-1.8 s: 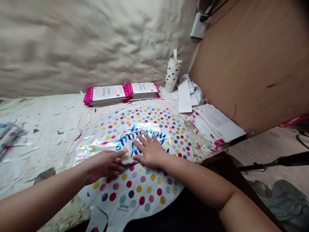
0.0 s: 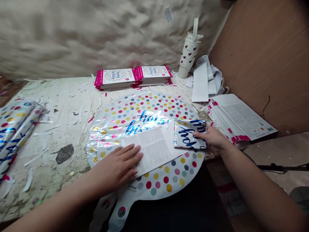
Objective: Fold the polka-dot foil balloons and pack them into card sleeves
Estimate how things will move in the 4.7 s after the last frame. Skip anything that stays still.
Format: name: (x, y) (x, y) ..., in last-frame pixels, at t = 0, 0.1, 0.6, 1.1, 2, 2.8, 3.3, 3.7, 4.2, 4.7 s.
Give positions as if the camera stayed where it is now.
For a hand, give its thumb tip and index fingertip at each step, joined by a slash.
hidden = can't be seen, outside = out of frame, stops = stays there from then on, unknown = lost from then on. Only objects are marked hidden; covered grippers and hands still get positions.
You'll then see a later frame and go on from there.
folded polka-dot foil balloon: (190, 135) (190, 134) (190, 133) (187, 137) hidden (135, 131) hidden hidden hidden hidden
white printed card sleeve: (152, 148) (152, 150) (152, 155) (150, 157) (147, 156) (133, 150) (151, 164) (153, 167) (158, 172) (145, 137)
left hand: (135, 169)/(144, 156) (138, 165)/(144, 160) (168, 142)/(169, 141) (169, 146)/(169, 144) (151, 134)/(152, 135) (138, 147)/(136, 124) (135, 137)/(134, 147) (140, 143)/(139, 160) (145, 143)/(142, 163) (140, 141)/(138, 144)
right hand: (191, 133)/(191, 131) (192, 133)/(192, 130) (193, 133)/(194, 131) (184, 125)/(183, 126) (167, 121)/(166, 108) (150, 139)/(154, 113) (164, 114)/(162, 120) (144, 141)/(144, 143) (147, 143)/(148, 147) (174, 164)/(175, 139)

